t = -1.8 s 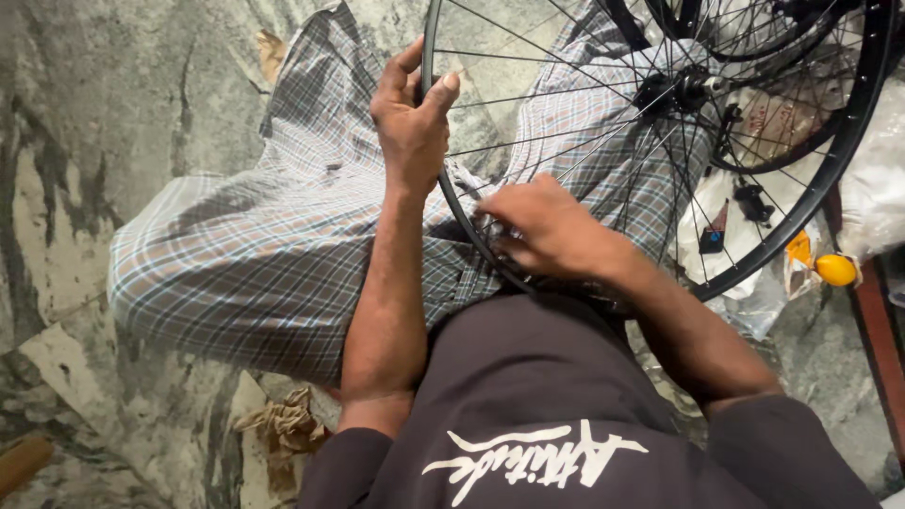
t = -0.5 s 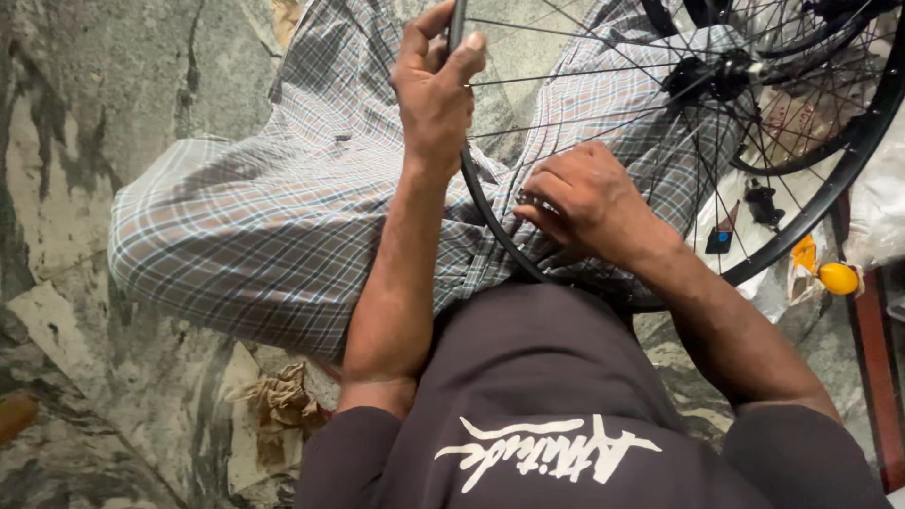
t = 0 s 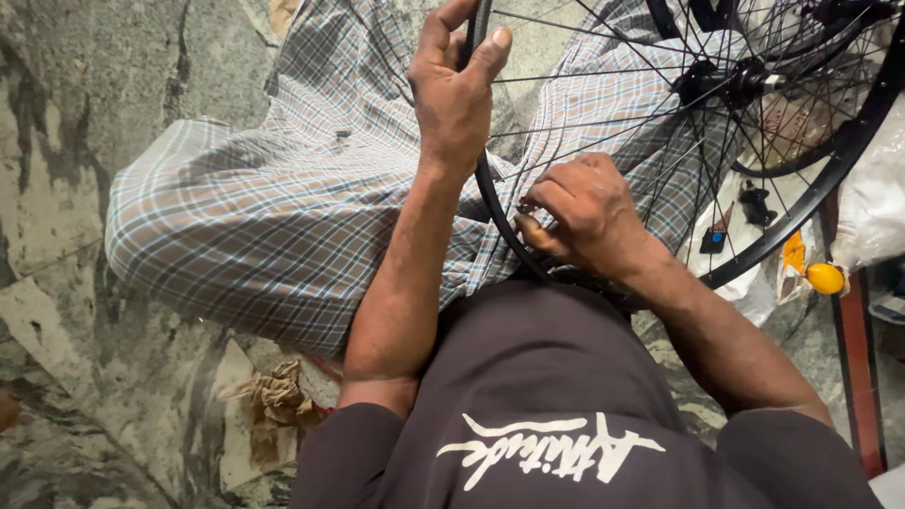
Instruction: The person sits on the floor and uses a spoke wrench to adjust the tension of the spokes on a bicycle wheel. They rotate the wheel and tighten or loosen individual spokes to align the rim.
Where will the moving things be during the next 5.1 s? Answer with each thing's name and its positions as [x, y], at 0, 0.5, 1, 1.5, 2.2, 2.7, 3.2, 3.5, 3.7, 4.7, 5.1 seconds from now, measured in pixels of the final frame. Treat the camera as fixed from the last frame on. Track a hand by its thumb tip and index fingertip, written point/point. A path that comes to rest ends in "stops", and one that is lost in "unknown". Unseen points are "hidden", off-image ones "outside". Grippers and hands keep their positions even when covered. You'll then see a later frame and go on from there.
black spoked bicycle wheel: [707, 79] [714, 85] [719, 83] [723, 94] [718, 91] [720, 87] [719, 85] [716, 92] [715, 86] stops
small round metal spoke wrench: [530, 213] [528, 214] [515, 206] [528, 231] [513, 210] stops
left hand: [504, 35]/[484, 3] [497, 39]/[479, 6] [494, 41]/[477, 10] [499, 47]/outside [489, 54]/outside [494, 50]/outside stops
right hand: [524, 215]/[535, 200] [538, 214]/[525, 203] [529, 209]/[532, 203] [540, 247]/[531, 232] [512, 226]/[513, 212] [540, 207]/[529, 184] [519, 226]/[506, 195] [530, 224]/[521, 195] [538, 217]/[531, 185] [534, 211]/[534, 196] [525, 226]/[515, 202]

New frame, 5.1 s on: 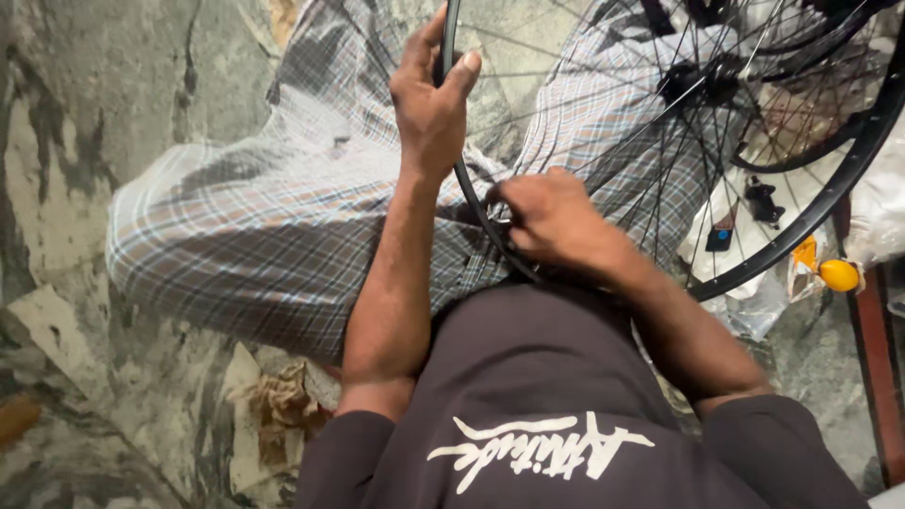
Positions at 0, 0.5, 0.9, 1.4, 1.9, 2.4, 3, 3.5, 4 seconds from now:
black spoked bicycle wheel: [686, 82] [676, 78] [676, 80] [681, 84] [677, 80] [677, 78] [685, 81] [697, 87] [704, 84]
small round metal spoke wrench: [499, 211] [508, 214] [504, 216] [494, 210] [505, 209] [512, 218] [513, 225] [510, 225] [521, 223]
left hand: [474, 56]/[451, 8] [450, 45]/[433, 27] [454, 46]/[433, 19] [477, 47]/outside [477, 48]/outside [479, 54]/outside [474, 65]/[446, 7] [561, 149]/[548, 75] [533, 142]/[533, 70]
right hand: [513, 229]/[501, 206] [504, 215]/[520, 200] [499, 224]/[505, 212] [504, 212]/[495, 200] [514, 200]/[506, 184] [520, 242]/[512, 223] [522, 228]/[514, 213] [518, 247]/[513, 230] [526, 249]/[528, 238]

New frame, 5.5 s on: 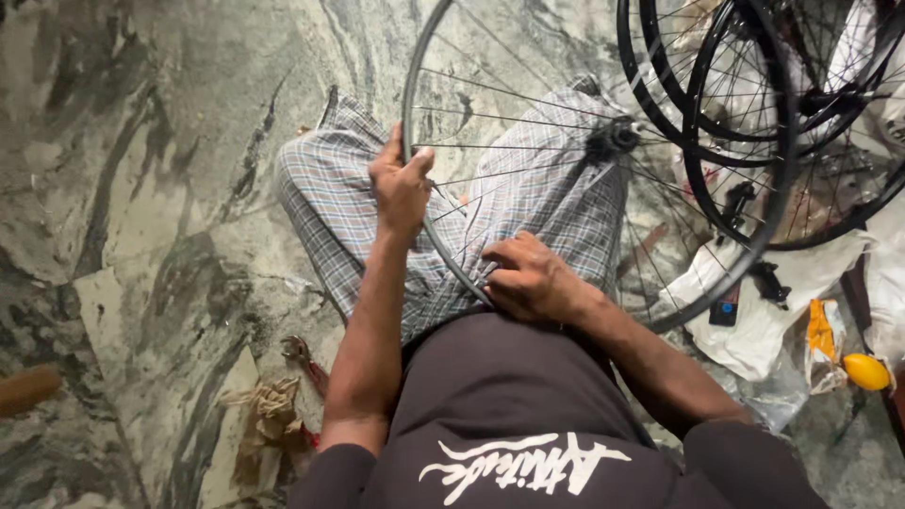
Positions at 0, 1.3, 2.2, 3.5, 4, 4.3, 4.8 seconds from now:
black spoked bicycle wheel: [605, 139] [596, 138] [588, 144] [572, 131] [551, 120] [551, 113] [600, 134]
small round metal spoke wrench: [491, 271] [500, 283] [508, 273] [514, 182] [476, 216] stops
left hand: [429, 152]/[423, 126] [481, 232]/[462, 194] [463, 227]/[456, 207] [392, 168]/[392, 168] [408, 171]/[399, 157] [403, 173]/[397, 171] [415, 169]/[406, 144]
right hand: [489, 291]/[500, 282] [512, 303]/[519, 294] [505, 292]/[519, 282] [509, 188]/[519, 189] [477, 225]/[484, 217] [475, 208]/[475, 204] [483, 247]/[485, 244]

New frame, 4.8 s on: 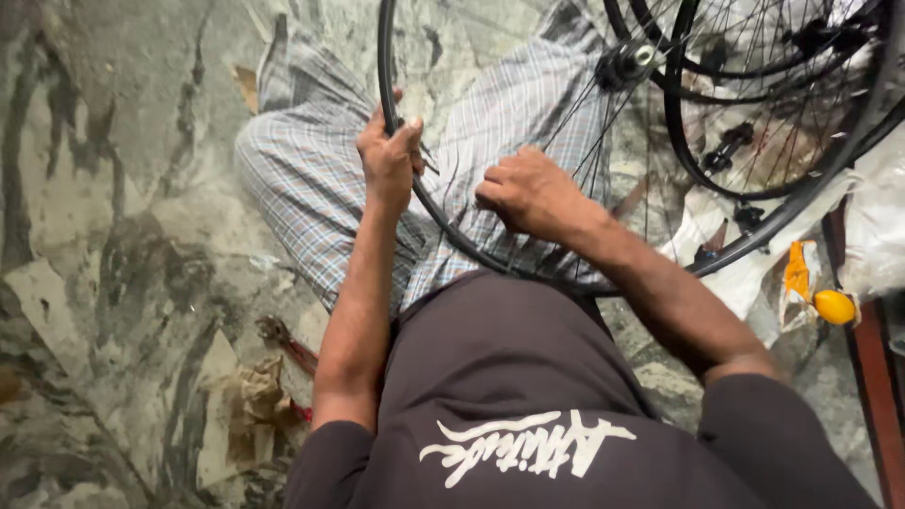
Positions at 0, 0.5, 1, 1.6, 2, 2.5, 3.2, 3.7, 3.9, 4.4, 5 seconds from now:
black spoked bicycle wheel: [626, 66] [606, 63] [602, 77] [634, 58] [633, 58] [638, 45] [632, 40] [627, 34] [630, 31] [640, 31] [657, 39]
small round metal spoke wrench: [489, 174] [488, 178] [459, 186] [473, 189] [478, 187] [474, 182] [488, 164] [476, 173] [485, 161] stops
left hand: [416, 116]/[404, 87] [421, 113]/[413, 100] [413, 54]/[389, 22] [438, 74]/[400, 20] [439, 91]/[411, 51] [444, 71]/[417, 30] [446, 43]/[430, 12] [447, 41]/[431, 2] [450, 42]/[429, 4] [451, 45]/[428, 2] [454, 44]/[437, 1]
right hand: [497, 200]/[498, 197] [504, 181]/[487, 173] [462, 198]/[464, 184] [477, 179]/[472, 175] [485, 185]/[470, 173] [488, 176]/[483, 171] [486, 167]/[473, 146] [491, 171]/[476, 158] [494, 167]/[472, 137] [488, 185]/[475, 166] [490, 179]/[488, 161]

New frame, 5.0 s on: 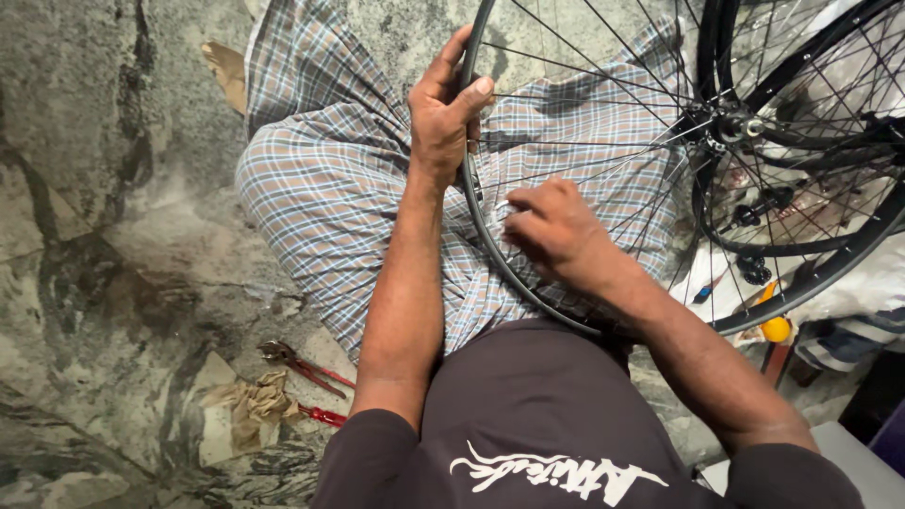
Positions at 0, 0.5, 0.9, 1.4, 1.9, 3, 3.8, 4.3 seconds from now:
black spoked bicycle wheel: [713, 123] [699, 117] [710, 106] [691, 100] [689, 119] [685, 125] [672, 127] [672, 109]
small round metal spoke wrench: [509, 219] [519, 189] [528, 172] [493, 198] [501, 220] [496, 234] stops
left hand: [487, 81]/[472, 24] [479, 81]/[458, 24] [478, 80]/[458, 37] [482, 73]/[458, 14] [459, 61]/[462, 33] [481, 76]/[457, 28] [476, 57]/[451, 19] [475, 5]/outside
right hand: [511, 239]/[513, 222] [516, 208]/[526, 193] [526, 189]/[532, 173] [502, 217]/[497, 204] [496, 225]/[496, 193] [506, 255]/[491, 219] [502, 252]/[494, 234] [493, 246]/[493, 230]

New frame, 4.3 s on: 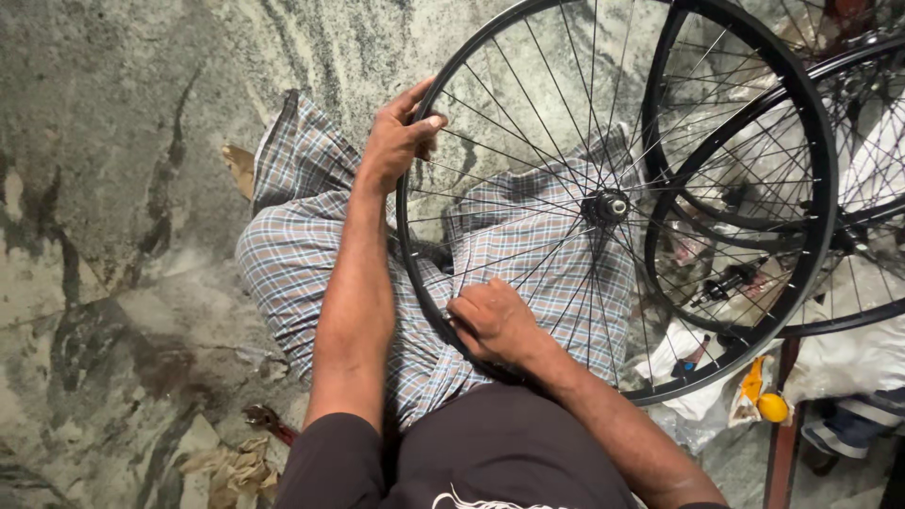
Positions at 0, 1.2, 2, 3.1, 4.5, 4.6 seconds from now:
black spoked bicycle wheel: [608, 206] [601, 197] [584, 193] [581, 197] [575, 190] [575, 190]
left hand: [440, 123]/[431, 80] [437, 106]/[429, 75] [530, 90]/[523, 31] [515, 101]/[502, 66] [500, 129]/[475, 88] [492, 122]/[475, 87]

